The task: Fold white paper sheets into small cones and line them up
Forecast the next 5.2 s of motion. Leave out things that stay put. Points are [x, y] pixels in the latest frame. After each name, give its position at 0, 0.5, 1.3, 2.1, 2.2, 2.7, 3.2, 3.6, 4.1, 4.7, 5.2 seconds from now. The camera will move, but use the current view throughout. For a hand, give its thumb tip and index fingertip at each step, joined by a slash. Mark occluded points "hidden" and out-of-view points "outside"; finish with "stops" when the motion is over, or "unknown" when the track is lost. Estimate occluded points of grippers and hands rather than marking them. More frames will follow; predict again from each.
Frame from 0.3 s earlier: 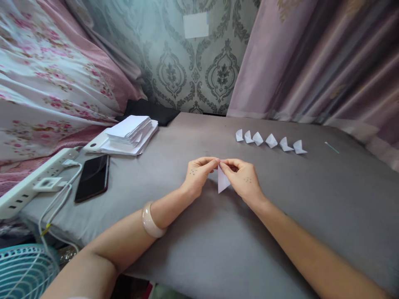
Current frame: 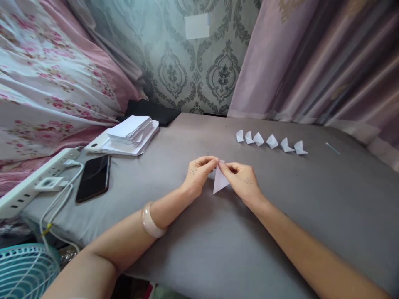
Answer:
right hand: [219, 164]/[218, 171] [217, 170]/[222, 165] [223, 164]/[225, 163] [221, 166]/[225, 164] [222, 166]/[224, 164] [223, 163]/[225, 163] [222, 165]/[226, 162] [217, 167]/[220, 162] [221, 164]/[221, 161] [219, 167]/[217, 160] [223, 172]/[215, 157]

